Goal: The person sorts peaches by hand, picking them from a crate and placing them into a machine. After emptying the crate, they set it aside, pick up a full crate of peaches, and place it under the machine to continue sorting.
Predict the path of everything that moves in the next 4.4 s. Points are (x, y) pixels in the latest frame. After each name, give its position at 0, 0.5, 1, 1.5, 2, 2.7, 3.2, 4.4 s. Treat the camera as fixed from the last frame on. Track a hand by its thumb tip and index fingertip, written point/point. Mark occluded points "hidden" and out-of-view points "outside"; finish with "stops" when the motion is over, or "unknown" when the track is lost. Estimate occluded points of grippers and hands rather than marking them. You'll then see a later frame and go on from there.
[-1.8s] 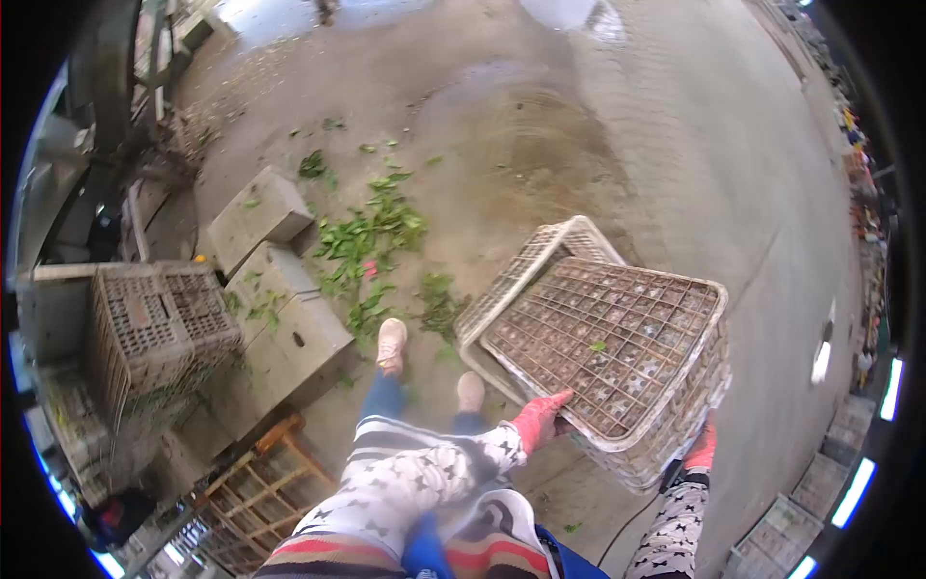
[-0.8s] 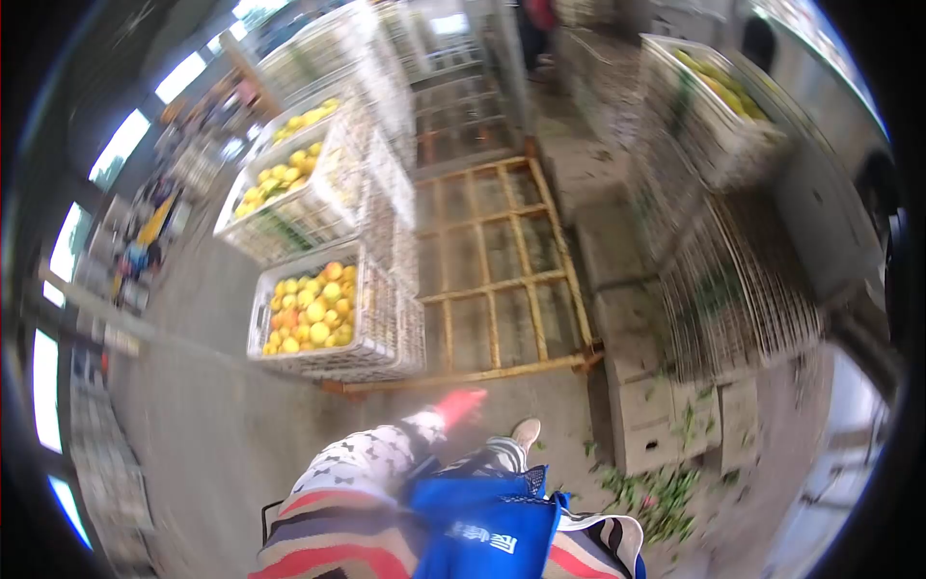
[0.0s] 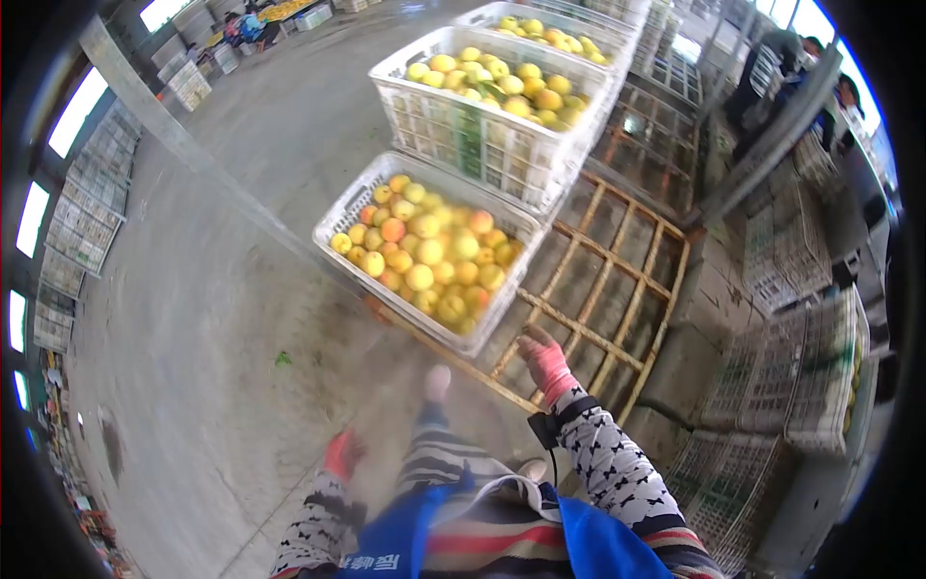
white crate of yellow peaches: (427, 253) (419, 245) (427, 265) (433, 275) (455, 382) (648, 548) (737, 542) (778, 506)
left hand: (346, 428)/(351, 427) (355, 294)/(356, 293) (348, 210)/(324, 191) (387, 178)/(384, 185) (435, 264)/(428, 271) (724, 408)/(682, 422) (819, 414)/(791, 429) (836, 425)/(846, 403)
right hand: (524, 341)/(525, 330) (509, 266)/(501, 276) (502, 315)/(490, 332) (512, 328)/(496, 343) (503, 491)/(487, 494) outside unknown

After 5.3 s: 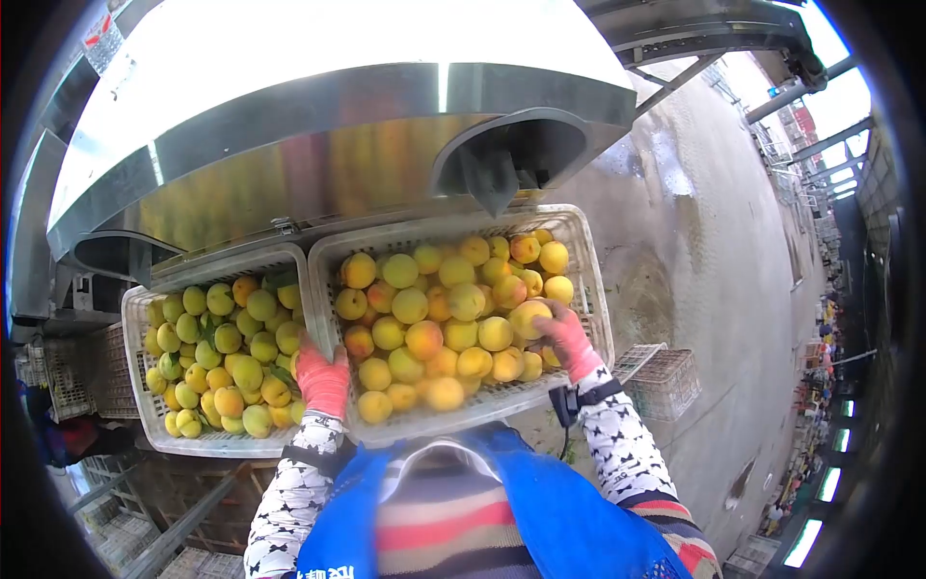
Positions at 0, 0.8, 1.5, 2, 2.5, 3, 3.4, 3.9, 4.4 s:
yellow peach: (531, 318) (523, 310) (493, 177) hidden hidden hidden hidden hidden hidden
yellow peach: hidden hidden hidden (464, 287) (500, 184) (503, 147) hidden hidden hidden
yellow peach: hidden hidden hidden hidden hidden hidden (452, 270) (496, 189) hidden
yellow-green peach: hidden hidden hidden hidden hidden hidden (419, 281) (422, 281) (429, 260)
left hand: (338, 349)/(300, 329) (509, 337)/(517, 270) (439, 335)/(445, 298) (413, 333)/(427, 325) (410, 329)/(412, 305) (403, 324)/(410, 305) (422, 301)/(417, 264) (419, 281)/(423, 276) (365, 233)/(414, 245)
right hand: (537, 317)/(534, 300) (539, 337)/(523, 275) (486, 191)/(514, 163) (470, 292)/(481, 253) (477, 207)/(518, 166) (503, 173)/(522, 156) (463, 289)/(454, 252) (487, 207)/(523, 169) (475, 158)/(503, 136)

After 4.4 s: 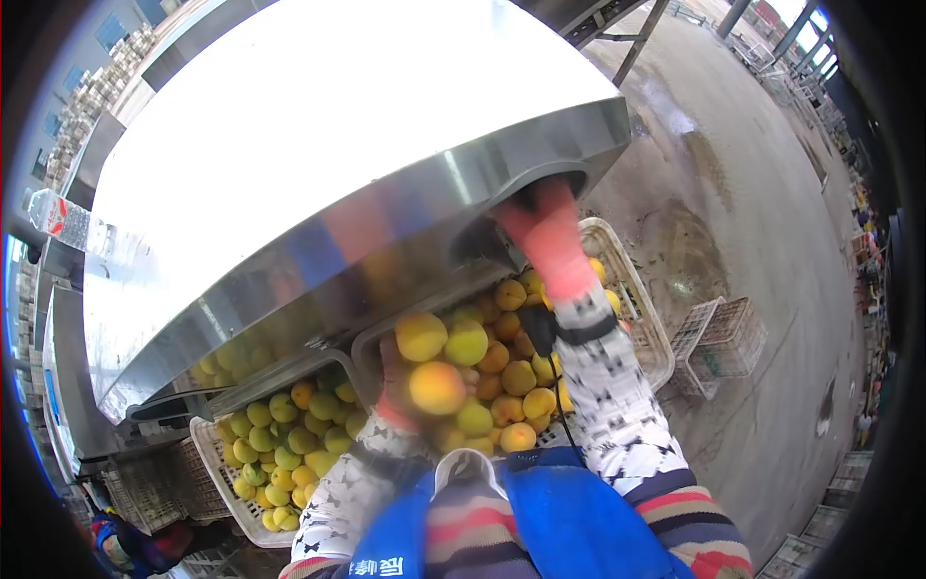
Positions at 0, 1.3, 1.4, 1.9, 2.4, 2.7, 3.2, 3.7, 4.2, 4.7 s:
yellow peach: (421, 336) (466, 309) (493, 295) hidden hidden hidden hidden hidden hidden hidden
orange-yellow peach: (435, 388) (463, 360) (482, 356) (470, 313) hidden hidden hidden hidden hidden hidden
yellow peach: hidden hidden hidden hidden hidden (544, 360) (553, 289) hidden hidden hidden
yellow peach: hidden hidden hidden hidden hidden hidden hidden hidden (555, 317) (541, 278)
orange-yellow peach: hidden hidden hidden hidden hidden hidden hidden hidden (554, 425) (450, 395)
left hand: (395, 339)/(446, 331) (474, 324)/(469, 292) (489, 319)/(486, 282) (482, 328)/(467, 288) (517, 432)/(525, 387) (516, 410)/(514, 370) (517, 397)/(521, 353) (517, 400)/(510, 367) (549, 444)/(556, 407) (453, 342)/(487, 345)
right hand: (477, 224)/(498, 187) (488, 309)/(492, 252) (491, 318)/(495, 265) (478, 332)/(474, 264) (543, 262)/(553, 234) (542, 382)/(548, 343) (565, 306)/(559, 255) (486, 229)/(509, 194) (552, 335)/(564, 298) (530, 300)/(548, 248)

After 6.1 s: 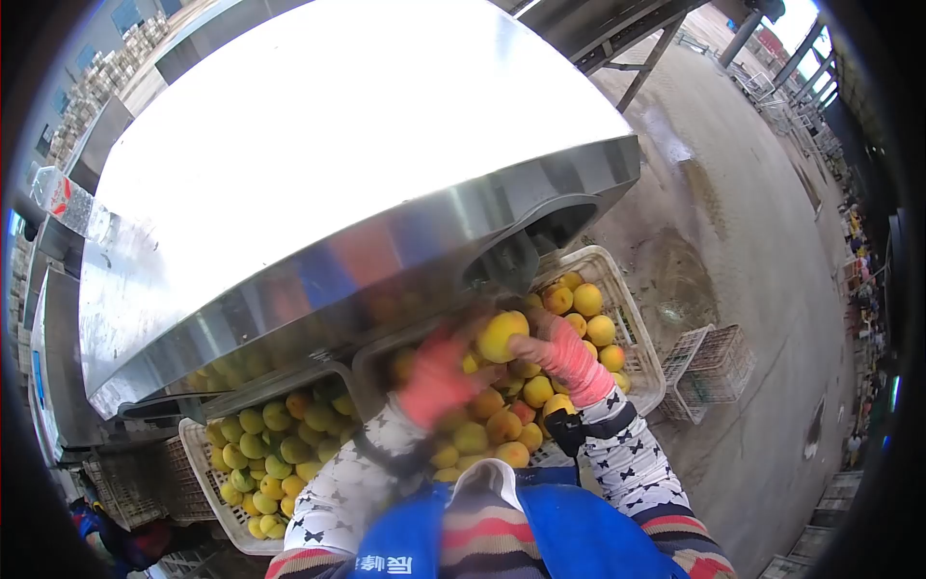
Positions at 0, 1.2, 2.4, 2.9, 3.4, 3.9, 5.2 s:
yellow peach: hidden hidden (567, 382) (515, 267) hidden hidden hidden
yellow peach: hidden hidden hidden (516, 421) (526, 439) (514, 423) hidden
left hand: (499, 362)/(485, 306) (521, 344)/(511, 302) (466, 460)/(477, 429) (523, 446)/(511, 412) (526, 448)/(522, 424) (518, 437)/(516, 426) (488, 401)/(486, 376)
right hand: (513, 345)/(507, 293) (493, 338)/(529, 278) (574, 408)/(561, 352) (501, 291)/(527, 236) (515, 252)/(538, 217) (557, 387)/(566, 363) (442, 417)/(444, 374)

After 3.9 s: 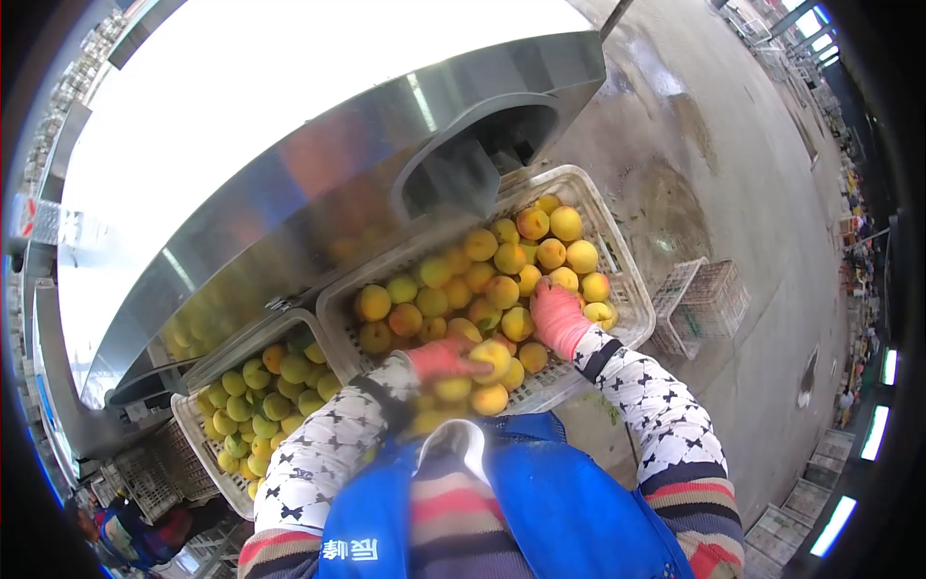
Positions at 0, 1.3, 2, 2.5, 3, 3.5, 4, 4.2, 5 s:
yellow peach: hidden hidden hidden hidden (511, 328) (489, 304) (465, 183) hidden hidden
orange-yellow peach: hidden hidden hidden hidden (440, 342) (452, 312) (434, 298) (431, 289) (458, 279)
yellow peach: (489, 360) hidden (487, 391) (487, 385) (408, 369) (418, 341) (400, 337) (399, 334) (408, 320)
yellow peach: hidden hidden hidden hidden (414, 319) (422, 282) (392, 280) (387, 273) (405, 252)
left hand: (493, 376)/(493, 363) (462, 337)/(459, 311) (492, 421)/(486, 367) (492, 408)/(479, 367) (393, 316)/(434, 322) (393, 279)/(453, 280) (358, 280)/(428, 274) (342, 271)/(420, 268) (360, 251)/(434, 241)
right hand: (537, 319)/(546, 293) (405, 358)/(403, 311) (449, 222)/(475, 167) (482, 218)/(503, 183) (508, 351)/(520, 320) (470, 337)/(498, 261) (444, 190)/(479, 159) (446, 190)/(481, 144) (458, 315)/(442, 237)

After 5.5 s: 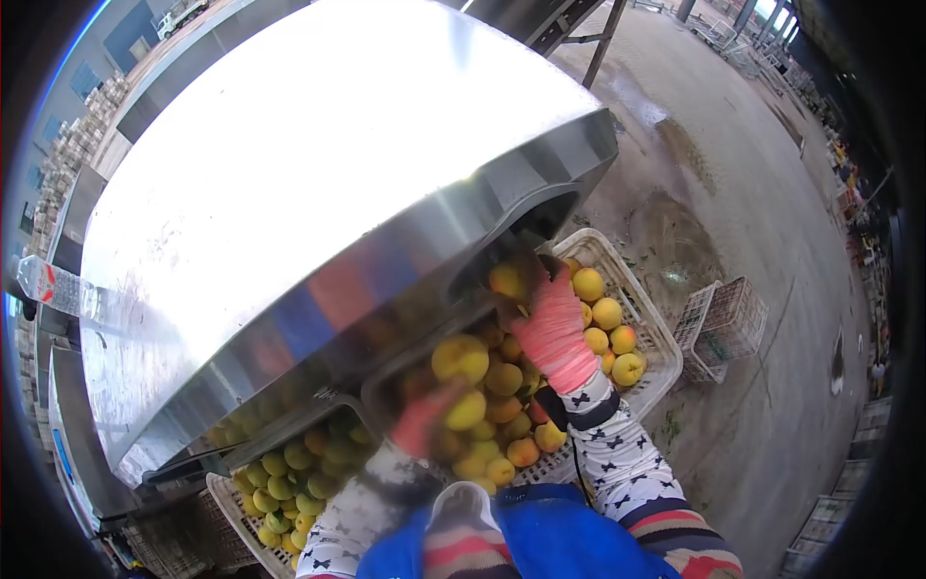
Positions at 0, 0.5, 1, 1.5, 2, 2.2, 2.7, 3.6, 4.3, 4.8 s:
yellow peach: (463, 407) (468, 385) (472, 365) (487, 361) hidden hidden hidden hidden hidden hidden
yellow peach: (460, 360) (502, 347) (499, 265) hidden hidden hidden hidden hidden hidden hidden
yellow peach: hidden hidden hidden hidden hidden hidden hidden (574, 315) (551, 318) hidden
handful of yellow peaches: hidden hidden hidden hidden hidden (504, 381) (499, 379) (502, 413) (471, 404) (453, 384)
left hand: (463, 377)/(472, 356) (501, 373)/(475, 319) (490, 375)/(476, 339) (492, 368)/(483, 332) (509, 409)/(503, 367) (506, 404)/(513, 359) (486, 399)/(495, 356) (492, 445)/(500, 410) (465, 406)/(479, 389) (430, 385)/(469, 368)
right hand: (490, 293)/(519, 244) (496, 378)/(508, 309) (482, 281)/(512, 237) (484, 391)/(483, 322) (481, 251)/(497, 224) (543, 315)/(550, 279) (539, 369)/(541, 320) (559, 330)/(567, 298) (557, 337)/(553, 281) (483, 259)/(503, 219)

